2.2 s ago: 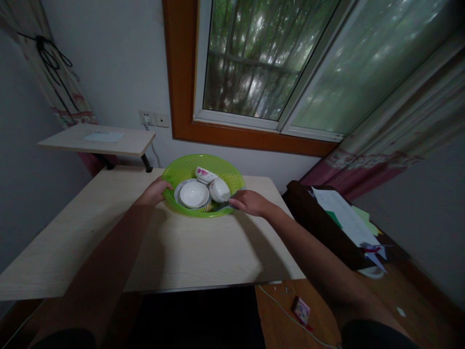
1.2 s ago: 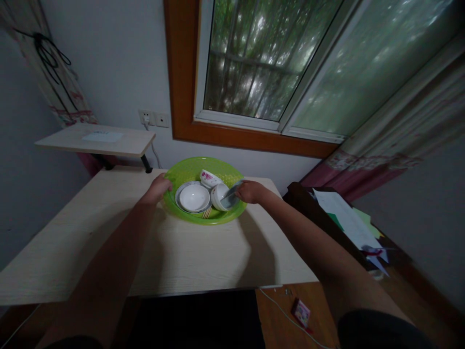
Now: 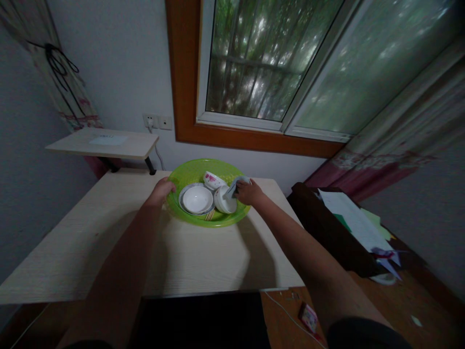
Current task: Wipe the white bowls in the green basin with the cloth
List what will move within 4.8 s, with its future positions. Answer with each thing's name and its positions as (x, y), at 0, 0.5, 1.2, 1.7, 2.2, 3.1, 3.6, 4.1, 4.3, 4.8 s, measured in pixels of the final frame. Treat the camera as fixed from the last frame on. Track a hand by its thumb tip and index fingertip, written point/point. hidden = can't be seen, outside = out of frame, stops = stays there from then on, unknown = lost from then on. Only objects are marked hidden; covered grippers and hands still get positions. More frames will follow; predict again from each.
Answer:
green plastic basin: (208, 192) (210, 192) (209, 192) (208, 193) (210, 193) (213, 193) (215, 195) stops
grey cloth: (235, 187) (231, 204) (215, 214) (237, 203) (244, 188) (244, 202) (244, 207) (246, 197) (244, 203) (238, 212)
white bowl: (196, 199) (196, 199) (196, 199) (196, 199) (196, 199) (200, 191) (204, 189) (207, 187) (209, 186) (212, 185)
white bowl with pink flowers: (214, 181) (214, 181) (214, 181) (214, 181) (214, 181) (228, 183) (233, 192) (237, 198) (237, 201) (235, 204)
white bowl with red marks: (225, 200) (225, 199) (224, 197) (225, 199) (225, 201) (224, 205) (219, 209) (215, 212) (211, 212) (206, 209)
white plate: (195, 202) (195, 202) (195, 202) (195, 202) (195, 202) (205, 200) (213, 196) (221, 193) (223, 193) (225, 194)
right hand: (234, 194)/(233, 191) (227, 208)/(238, 214) (210, 211)/(213, 218) (237, 202)/(240, 203) (239, 197)/(239, 198) (235, 202)/(244, 209) (233, 211)/(245, 221) (242, 198)/(250, 201) (241, 205)/(251, 209) (239, 211)/(250, 220)

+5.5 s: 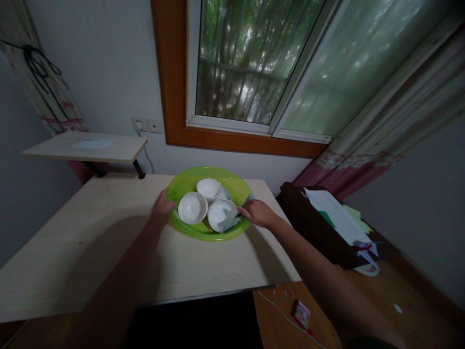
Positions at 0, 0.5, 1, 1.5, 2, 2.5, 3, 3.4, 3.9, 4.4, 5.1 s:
grey cloth: (232, 220) (236, 191) (240, 214) (235, 196) (234, 203) (230, 181) (233, 185) (231, 182) (233, 188) (231, 182) (239, 210)
white bowl with pink flowers: (222, 215) (221, 218) (219, 221) (215, 224) stops
white plate: (222, 197) (224, 199) (226, 201) (227, 205) stops
left hand: (176, 205)/(178, 190) (177, 201)/(183, 188) (175, 197)/(180, 187) (176, 195)/(184, 186) (175, 196)/(183, 185) stops
right hand: (236, 209)/(244, 217) (236, 199)/(238, 201) (236, 213)/(248, 218) (239, 201)/(237, 203) (239, 203)/(239, 206) (232, 192)/(226, 188) (235, 194)/(232, 191) (233, 194)/(228, 187) (231, 195)/(232, 194) (233, 193)/(228, 188) (240, 208)/(247, 212)

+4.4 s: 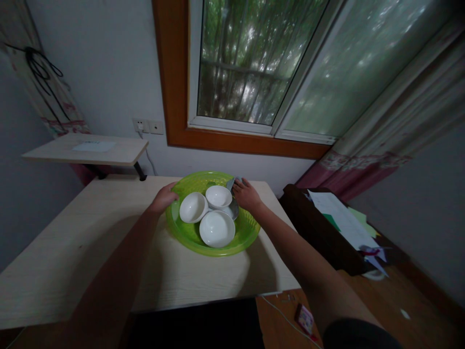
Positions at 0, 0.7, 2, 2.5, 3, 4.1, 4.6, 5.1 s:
grey cloth: (233, 184) (241, 213) hidden (231, 183) (243, 212) (240, 202) (240, 208) (236, 190)
right hand: (235, 195)/(230, 190) (242, 211)/(249, 215) unknown

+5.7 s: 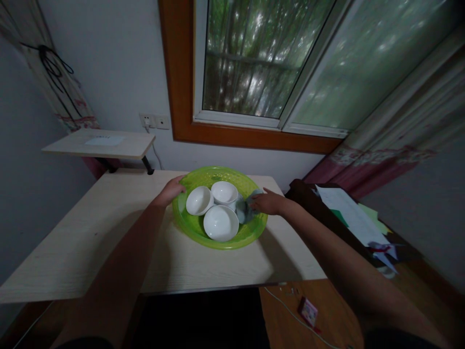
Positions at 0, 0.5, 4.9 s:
green plastic basin: (219, 207) (220, 208) (217, 198)
grey cloth: (247, 207) (241, 185) (239, 179)
left hand: (185, 191)/(192, 178) (186, 191)/(193, 178) (185, 192)/(186, 189)
right hand: (250, 205)/(251, 211) (246, 195)/(240, 196) (242, 189)/(237, 185)

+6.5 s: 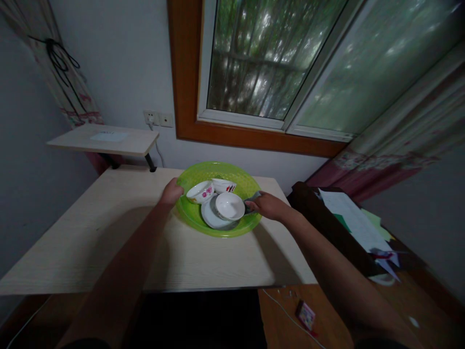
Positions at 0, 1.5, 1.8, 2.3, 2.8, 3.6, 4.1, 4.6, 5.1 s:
grey cloth: (252, 202) (249, 193) (242, 180) (252, 204) (243, 182) (250, 197) (244, 182) (252, 199) (243, 182)
right hand: (247, 203)/(253, 211) (248, 198)/(250, 201) (243, 192)/(240, 192) (247, 208)/(255, 216) (245, 194)/(240, 195) (248, 205)/(252, 209) (244, 193)/(240, 194) (249, 207)/(252, 212) (242, 192)/(239, 193)

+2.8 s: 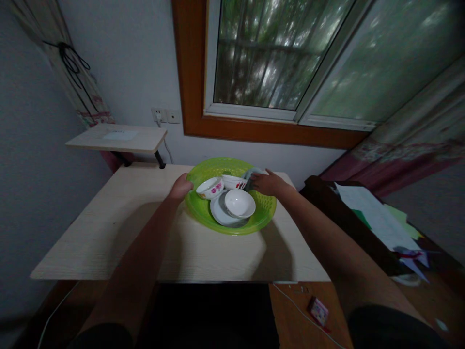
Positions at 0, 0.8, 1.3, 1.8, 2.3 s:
grey cloth: (252, 176) (260, 192) (253, 177) (263, 194) (253, 177)
right hand: (255, 188)/(249, 190) (258, 200)/(262, 204) (254, 188)/(249, 189) (259, 202)/(262, 207) (252, 187)/(249, 188)

